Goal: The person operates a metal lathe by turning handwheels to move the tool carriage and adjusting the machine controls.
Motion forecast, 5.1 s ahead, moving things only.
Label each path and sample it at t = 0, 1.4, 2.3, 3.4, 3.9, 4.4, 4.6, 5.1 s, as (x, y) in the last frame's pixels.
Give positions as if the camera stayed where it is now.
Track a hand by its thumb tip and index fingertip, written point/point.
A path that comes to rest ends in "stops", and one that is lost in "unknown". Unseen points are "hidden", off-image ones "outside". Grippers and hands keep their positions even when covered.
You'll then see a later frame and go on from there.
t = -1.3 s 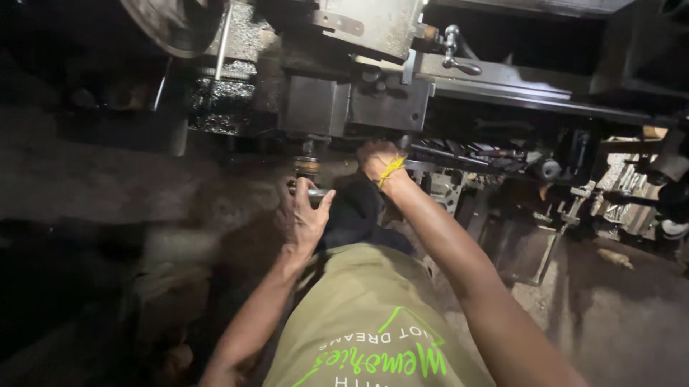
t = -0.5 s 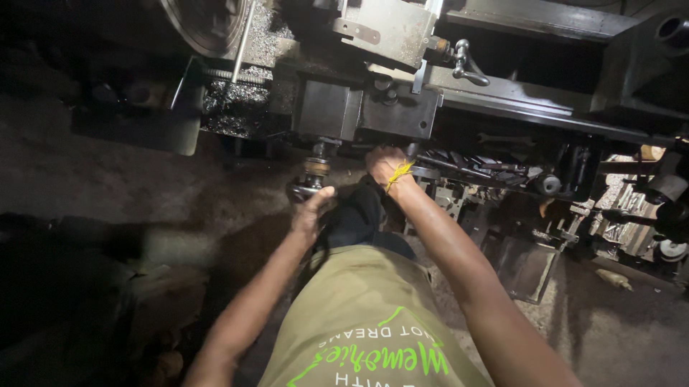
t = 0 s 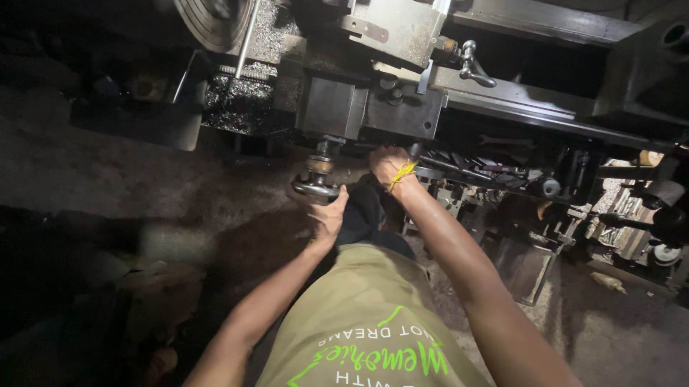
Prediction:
chrome cross-slide handwheel with brass collar: (315, 189) (342, 187) (362, 155) (355, 166) (347, 164) (329, 163) (319, 163) (320, 165)
left hand: (345, 187)/(291, 178) (353, 189)/(366, 187) (355, 155)/(360, 153) (364, 173)/(341, 159) (328, 153)/(353, 153) (329, 165)/(334, 156) (335, 170)/(327, 159) (344, 166)/(301, 153)
right hand: (375, 159)/(377, 159) (398, 155)/(401, 158) (418, 132)/(418, 131) (410, 141)/(412, 141) (401, 140)/(403, 140) (384, 137)/(387, 137) (380, 138)/(382, 139) (377, 139)/(381, 140)

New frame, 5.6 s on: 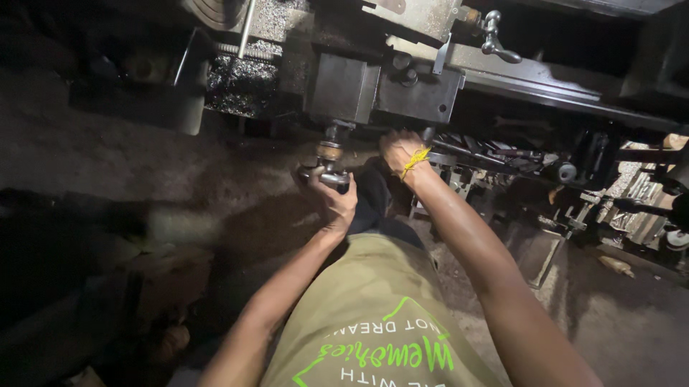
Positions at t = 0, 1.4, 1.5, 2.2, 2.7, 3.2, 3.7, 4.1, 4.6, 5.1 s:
chrome cross-slide handwheel with brass collar: (325, 176) (315, 183) stops
left hand: (350, 178)/(320, 170) (322, 199)/(327, 192) (330, 202)/(331, 195) (324, 190)/(318, 190) (311, 180)/(304, 177) (318, 191)/(321, 188) (346, 202)/(342, 192) (348, 202)/(345, 190) (350, 194)/(346, 190) (347, 187)/(342, 196)
right hand: (385, 146)/(388, 146) (383, 168)/(386, 160) (386, 165)/(388, 161) (387, 162)/(384, 151) (387, 162)/(385, 152) (386, 162)/(387, 157) (384, 162)/(385, 157) (383, 164)/(385, 158) (382, 161)/(382, 158) (379, 159)/(381, 156)

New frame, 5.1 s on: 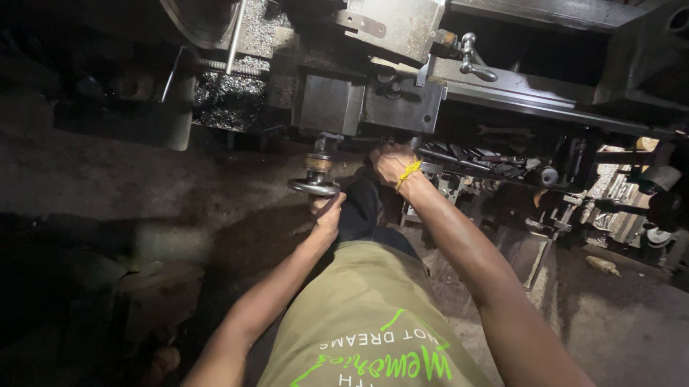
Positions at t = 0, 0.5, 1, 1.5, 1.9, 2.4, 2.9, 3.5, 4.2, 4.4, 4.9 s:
left hand: (346, 188)/(341, 197) (341, 176)/(325, 176) (331, 178)/(313, 172) (318, 186)/(300, 172) (309, 195)/(297, 174) (301, 195)/(301, 174) (323, 204)/(306, 177) (346, 194)/(301, 177) (355, 194)/(292, 192) (354, 195)/(330, 199) (353, 209)/(347, 200)

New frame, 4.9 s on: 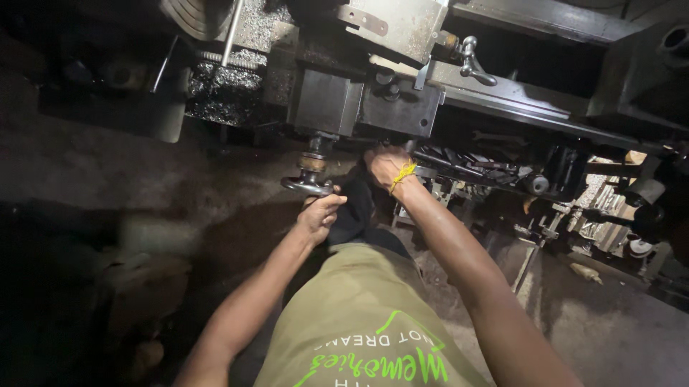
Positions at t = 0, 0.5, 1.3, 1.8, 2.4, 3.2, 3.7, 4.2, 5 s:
left hand: (343, 200)/(337, 191) (341, 195)/(337, 185) (325, 180)/(314, 186) (319, 178)/(297, 179) (312, 180)/(284, 174) (311, 187)/(300, 174) (299, 183)/(303, 179) (310, 191)/(289, 180) (332, 189)/(297, 178)

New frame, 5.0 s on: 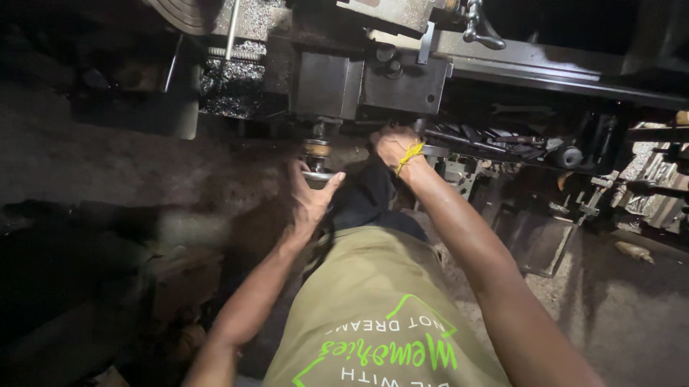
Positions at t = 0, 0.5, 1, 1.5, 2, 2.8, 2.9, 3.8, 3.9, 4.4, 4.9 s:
left hand: (342, 177)/(305, 167) (349, 177)/(311, 168) (294, 172)/(310, 163) (297, 174)/(322, 163) (305, 180)/(307, 174) (322, 184)/(315, 184) (325, 185)/(318, 183) (340, 176)/(308, 170) (343, 175)/(310, 171) (350, 172)/(300, 166) (353, 170)/(304, 164)
right hand: (378, 141)/(379, 140) (381, 141)/(380, 140) (382, 143)/(383, 140) (382, 146)/(384, 145) (377, 151)/(380, 147) (380, 153)/(380, 150) (381, 155)/(380, 153) (381, 149)/(382, 151) (381, 147)/(381, 149) (385, 145)/(386, 144) (390, 144)/(390, 144)

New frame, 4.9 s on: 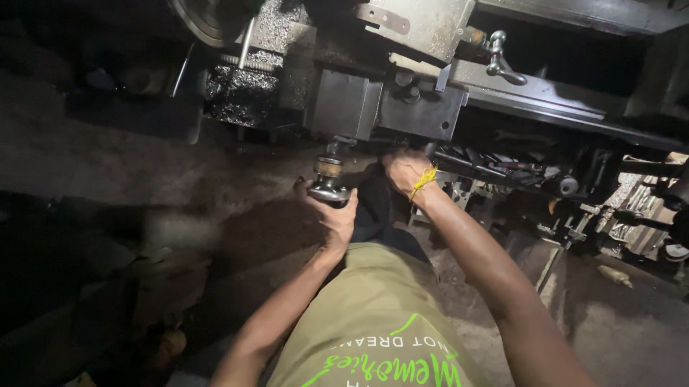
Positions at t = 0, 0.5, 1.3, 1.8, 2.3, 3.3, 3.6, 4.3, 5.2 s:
left hand: (356, 189)/(308, 181) (354, 190)/(324, 185) (355, 189)/(331, 177) (340, 207)/(339, 199) (345, 201)/(345, 196) (326, 188)/(323, 184) (356, 198)/(353, 197) (362, 199)/(357, 190) (344, 180)/(335, 180)
right hand: (391, 164)/(391, 164) (392, 163)/(393, 163) (390, 162)/(391, 162) (390, 165)/(390, 163) (391, 162)/(392, 161) (390, 158)/(394, 160) (390, 156)/(396, 160) (387, 152)/(397, 159) (383, 148)/(395, 156)

